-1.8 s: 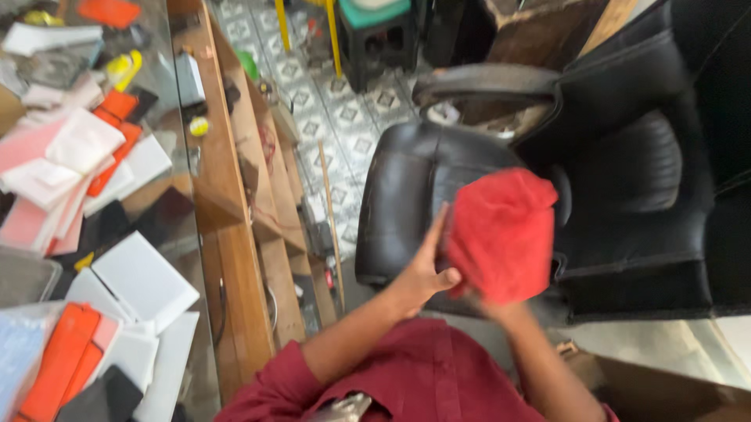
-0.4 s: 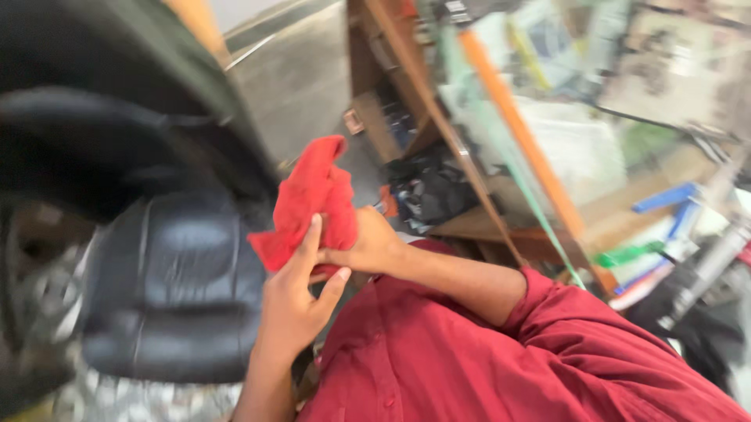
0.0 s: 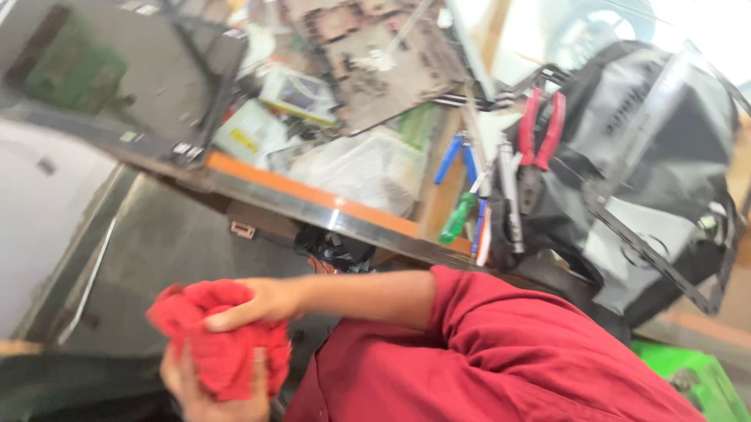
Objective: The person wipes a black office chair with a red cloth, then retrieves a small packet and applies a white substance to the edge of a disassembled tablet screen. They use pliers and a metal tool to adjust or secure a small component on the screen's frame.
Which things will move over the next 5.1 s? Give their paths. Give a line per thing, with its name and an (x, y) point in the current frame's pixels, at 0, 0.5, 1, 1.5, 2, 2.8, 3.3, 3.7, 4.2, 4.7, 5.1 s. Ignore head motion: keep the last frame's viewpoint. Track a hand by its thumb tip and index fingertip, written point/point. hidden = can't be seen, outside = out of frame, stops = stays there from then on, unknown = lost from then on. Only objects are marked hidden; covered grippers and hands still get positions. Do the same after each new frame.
red cloth: (225, 338) (238, 307) (240, 301) (305, 270) (282, 315) (286, 295) (271, 326) (297, 302) (278, 311) (279, 299) (274, 305)
left hand: (256, 345)/(188, 332) (231, 313)/(202, 302) (246, 350)/(229, 297) (294, 340)/(269, 291) (280, 341)/(226, 287) (310, 351)/(271, 330) (283, 401)/(263, 296) (308, 340)/(269, 297) (313, 342)/(316, 315) (272, 327)/(198, 299) (240, 303)/(237, 306)
right hand: (207, 328)/(170, 309) (235, 289)/(261, 267) (263, 368)/(213, 291) (311, 303)/(303, 250) (280, 287)/(270, 270) (288, 328)/(280, 298) (287, 342)/(267, 321) (284, 339)/(276, 304) (283, 316)/(263, 304) (285, 330)/(265, 306) (269, 335)/(259, 315)

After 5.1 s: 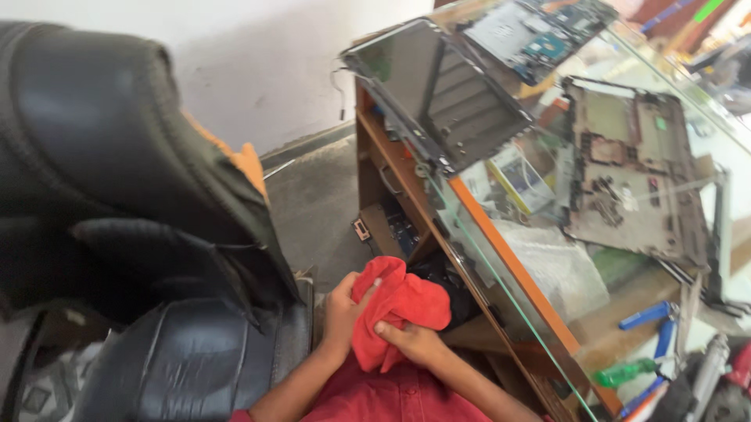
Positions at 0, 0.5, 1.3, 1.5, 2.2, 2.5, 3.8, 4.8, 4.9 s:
red cloth: (395, 307) (346, 266) (242, 339) (208, 394) outside (205, 373) (238, 390) outside outside
left hand: (378, 285)/(371, 285) (346, 292)/(338, 257) (277, 405)/(187, 396) (254, 379)/(199, 397) outside (273, 349)/(217, 336) (252, 401)/(233, 393) outside outside
right hand: (378, 325)/(376, 304) (360, 294)/(341, 261) (250, 358)/(225, 350) (213, 391)/(188, 409) (205, 380)/(165, 376) (189, 382)/(152, 375) (261, 367)/(232, 385) (258, 378)/(229, 364) (243, 392)/(219, 377)

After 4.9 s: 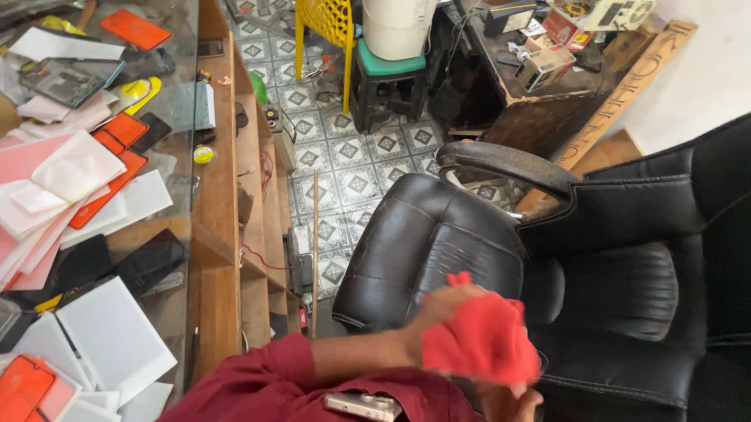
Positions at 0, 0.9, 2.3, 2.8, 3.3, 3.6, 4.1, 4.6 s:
red cloth: (481, 339) (492, 333) (521, 385) (531, 346) (480, 394) (538, 368) (466, 372) (456, 259)
black office chair: (546, 287) (546, 287) (546, 287) (546, 287) (546, 287) (546, 287) (546, 287) (569, 290)
left hand: (471, 367)/(481, 326) (494, 363)/(494, 315) outside/(545, 359) outside/(553, 353) (487, 420)/(527, 401) (510, 348)/(504, 296) (509, 341)/(512, 336) (474, 408)/(514, 380)
right hand: (494, 354)/(501, 327) (485, 386)/(521, 356) (499, 390)/(521, 339) (493, 366)/(521, 332) (470, 405)/(488, 376) (495, 375)/(513, 364) (501, 414)/(505, 400) outside

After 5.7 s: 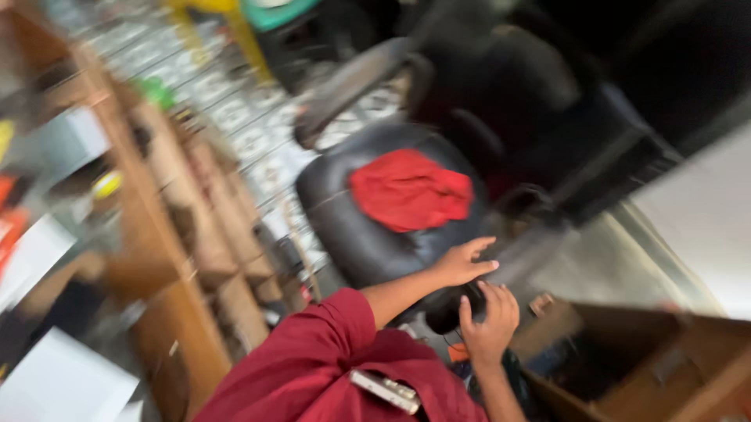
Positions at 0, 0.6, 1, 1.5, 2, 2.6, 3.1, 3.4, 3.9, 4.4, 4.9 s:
black office chair: (475, 158) (455, 153) (445, 142) (451, 142) (448, 121) (390, 215) stops
yellow and blue glue packet with silver back: hidden hidden hidden hidden hidden outside outside outside outside outside (239, 35)
left hand: (506, 262)/(501, 229) (370, 193)/(364, 191) (326, 115)/(303, 94) (322, 83)/(330, 90) (240, 36)/(248, 47) outside outside outside outside outside (279, 23)/(284, 28)
right hand: (465, 290)/(485, 274) (451, 274)/(458, 263) (370, 199)/(390, 174) (309, 81)/(313, 63) (352, 45)/(371, 49) (334, 36)/(349, 45) outside outside outside outside (224, 63)/(225, 67)

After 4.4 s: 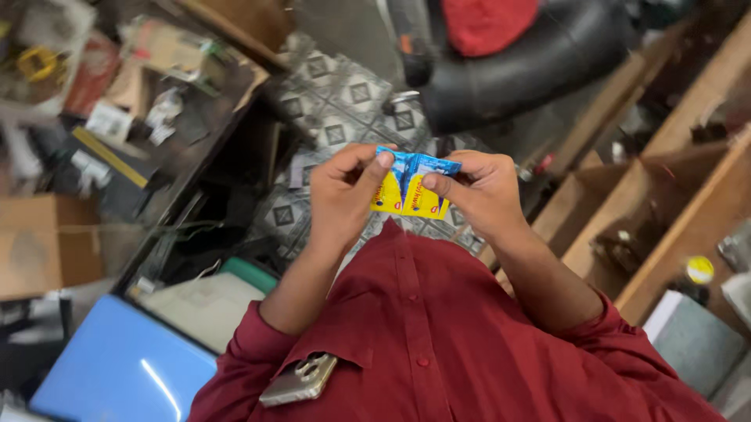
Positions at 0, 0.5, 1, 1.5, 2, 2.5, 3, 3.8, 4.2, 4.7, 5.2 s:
black office chair: (516, 53) (516, 53) (516, 53) outside outside outside outside hidden hidden hidden hidden
yellow and blue glue packet with silver back: (413, 185) (527, 133) (610, 225) (743, 130) (733, 150) outside outside outside outside outside outside
left hand: (382, 161)/(389, 154) (479, 101)/(485, 90) (591, 112)/(590, 131) outside outside outside outside outside outside outside outside
right hand: (427, 178)/(426, 173) (550, 153)/(555, 150) (640, 237)/(651, 234) (735, 171)/(750, 166) (747, 186)/(746, 176) outside outside outside outside outside outside

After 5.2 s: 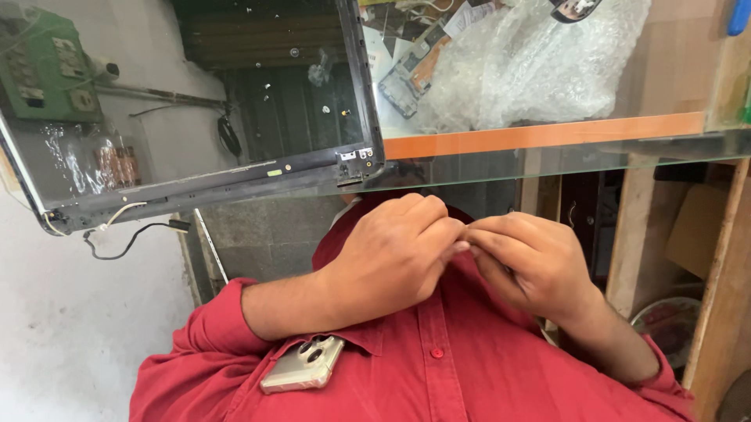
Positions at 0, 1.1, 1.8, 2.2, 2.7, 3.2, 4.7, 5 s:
yellow and blue glue packet with silver back: (465, 234) hidden hidden (432, 246) (467, 220) (507, 189) (505, 214) (482, 214)
thin blue-handled tool: hidden hidden outside outside outside outside outside (514, 182)
left hand: (456, 248)/(457, 236) (463, 261)/(453, 250) (441, 255)/(425, 255) (444, 246)/(431, 241) (498, 229)/(492, 214) (491, 180)/(489, 166) (503, 177)/(499, 167) (485, 177)/(475, 177)
right hand: (474, 245)/(471, 233) (481, 259)/(480, 249) (444, 271)/(444, 258) (451, 256)/(453, 244) (508, 236)/(514, 219) (716, 160)/(715, 166) outside (517, 198)/(526, 171)

